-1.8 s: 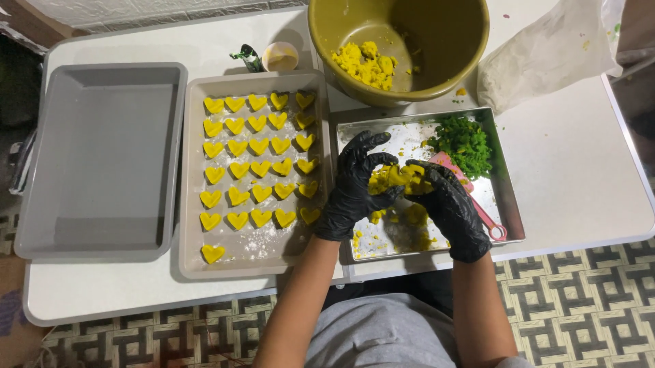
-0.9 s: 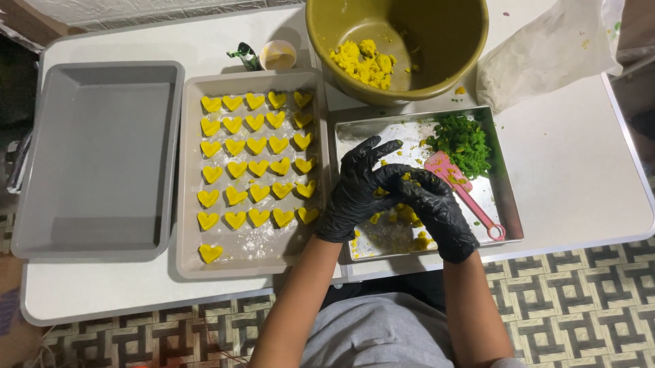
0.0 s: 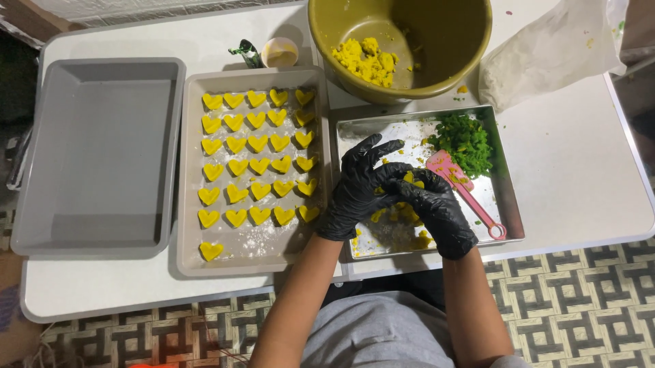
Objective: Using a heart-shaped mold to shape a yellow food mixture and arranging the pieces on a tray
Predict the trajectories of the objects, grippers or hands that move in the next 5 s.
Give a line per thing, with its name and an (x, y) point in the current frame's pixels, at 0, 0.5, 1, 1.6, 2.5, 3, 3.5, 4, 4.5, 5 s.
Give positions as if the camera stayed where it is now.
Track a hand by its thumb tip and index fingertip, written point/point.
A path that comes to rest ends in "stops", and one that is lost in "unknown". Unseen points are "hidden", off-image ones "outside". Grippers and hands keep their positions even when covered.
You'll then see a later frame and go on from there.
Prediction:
heart-shaped metal mold: (407, 179) (408, 179) (401, 180) (401, 175) (402, 177) (400, 178) (397, 181) (288, 219) (131, 274) (139, 277)
yellow dough heart: (411, 180) (410, 180) (404, 180) (406, 174) (408, 176) (407, 177) (403, 180) (423, 182) (366, 196) (232, 242)
left hand: (409, 190)/(408, 166) (406, 191)/(403, 166) (405, 192)/(403, 163) (405, 185)/(401, 157) (404, 186)/(402, 161) (406, 189)/(402, 162) (406, 191)/(402, 161) (385, 177)/(362, 142) (141, 269)/(97, 275) (147, 272)/(106, 274)
right hand: (392, 198)/(400, 170) (381, 195)/(391, 164) (393, 184)/(394, 159) (394, 180)/(403, 165) (386, 177)/(395, 166) (394, 178)/(401, 169) (412, 174)/(404, 172) (420, 189)/(417, 155) (357, 207)/(363, 181) (228, 265)/(227, 236)

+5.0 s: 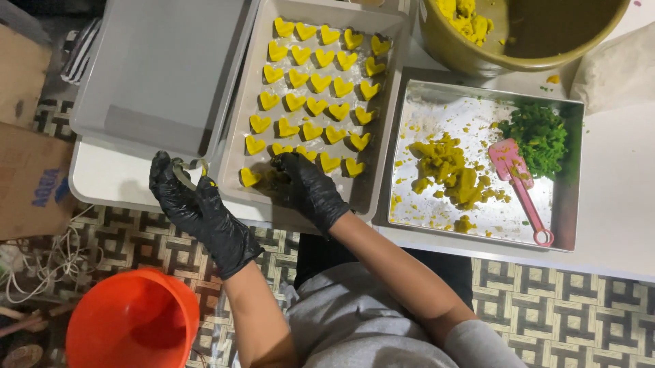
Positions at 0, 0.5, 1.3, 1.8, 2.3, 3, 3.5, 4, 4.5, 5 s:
heart-shaped metal mold: (190, 172) (198, 170) (354, 109) (418, 84) (417, 73) (422, 71) (430, 72) (429, 72) (426, 78) (428, 78)
yellow dough heart: (276, 169) (278, 177) (277, 187) stops
lump of yellow dough: (442, 164) (442, 164) (441, 160) (435, 159) (461, 161) (450, 162) (471, 170) (493, 166) (516, 173) (500, 143)
left hand: (199, 170)/(162, 159) (213, 169)/(171, 159) (402, 134)/(376, 89) (402, 86)/(407, 66) (409, 69)/(417, 60) (417, 74)/(423, 62) (425, 71)/(433, 57) (423, 74)/(431, 62) (421, 77)/(417, 63) (424, 76)/(420, 61)
right hand: (268, 189)/(273, 162) (282, 187)/(278, 159) (428, 177)/(425, 149) (430, 148)/(427, 143) (475, 178)/(462, 153) (454, 176)/(459, 150) (466, 187)/(475, 155) (481, 185)/(494, 144) (552, 146)/(519, 147) (505, 147)/(508, 134)

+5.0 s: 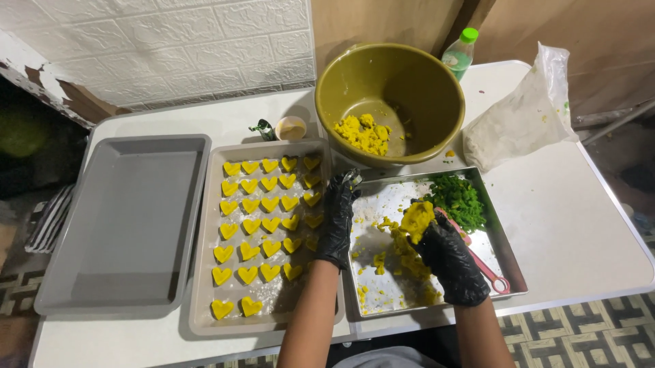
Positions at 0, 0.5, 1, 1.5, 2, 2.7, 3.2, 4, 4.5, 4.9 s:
lump of yellow dough: (418, 219) (424, 233) (417, 221) (430, 241) (431, 220) (428, 221) (417, 228) (407, 212) (443, 235) (434, 223)
right hand: (423, 220)/(424, 208) (433, 215)/(417, 212) (435, 205)/(421, 211) (442, 211)/(430, 220) (445, 209)/(426, 201) (434, 211)/(418, 211) (438, 209)/(413, 212) (428, 209)/(416, 209) (461, 211)/(446, 221) (443, 211)/(426, 206)

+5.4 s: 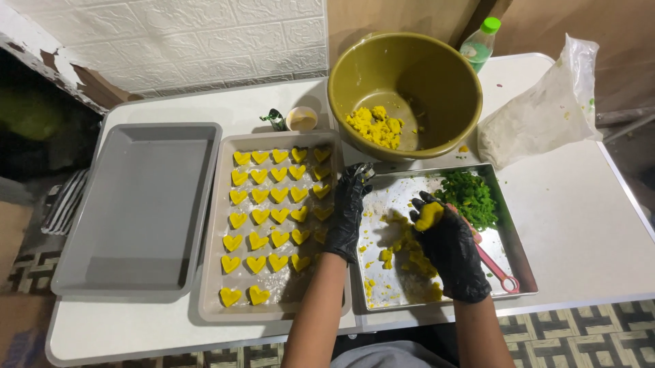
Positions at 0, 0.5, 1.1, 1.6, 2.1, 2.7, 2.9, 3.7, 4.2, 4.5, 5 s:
lump of yellow dough: (429, 216) (451, 236) (433, 219) (434, 212) (425, 233) (442, 221) (445, 218) (463, 227) (434, 212) (436, 239) (454, 217)
right hand: (447, 204)/(430, 201) (467, 211)/(457, 216) (426, 225)/(438, 198) (425, 220)/(435, 198) (416, 246)/(423, 219) (429, 232)/(431, 207) (457, 208)/(436, 201) (484, 207)/(452, 193) (463, 204)/(428, 197) (443, 210)/(426, 224) (468, 206)/(439, 202)

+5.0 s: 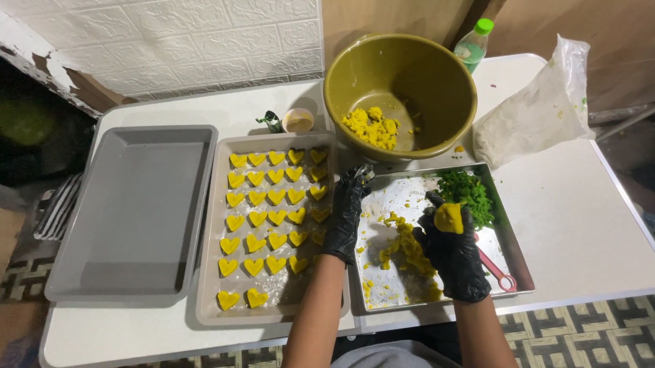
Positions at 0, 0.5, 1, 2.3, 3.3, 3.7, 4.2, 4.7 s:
lump of yellow dough: (448, 218) (426, 218) (452, 238) (458, 210) (453, 233) (432, 213) (438, 225) (436, 215)
right hand: (462, 207)/(434, 203) (449, 205)/(429, 201) (462, 206)/(457, 224) (471, 204)/(448, 193) (468, 202)/(457, 224) (442, 205)/(426, 204) (460, 202)/(441, 218) (427, 214)/(428, 203)

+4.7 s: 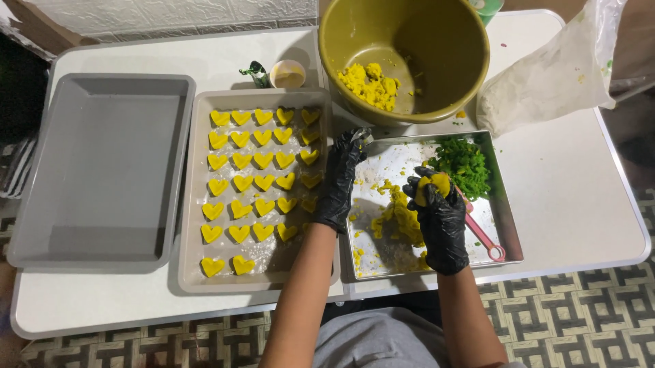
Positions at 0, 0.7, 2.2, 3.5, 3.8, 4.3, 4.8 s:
heart-shaped metal mold: (363, 137) (365, 138) (417, 180) (417, 178) stops
lump of yellow dough: (434, 187) (425, 180) (414, 181) (420, 177) stops
left hand: (360, 140)/(357, 128) (360, 142)/(356, 129) (420, 197)/(418, 162) (422, 191)/(419, 160) (422, 191)/(420, 161) (417, 185)/(413, 163) (417, 184)/(414, 164)
right hand: (424, 186)/(425, 174) (416, 185)/(421, 168) (442, 171)/(416, 171) (444, 177)/(428, 182) (444, 176)/(427, 179) (446, 165)/(425, 165) (453, 166)/(429, 167)

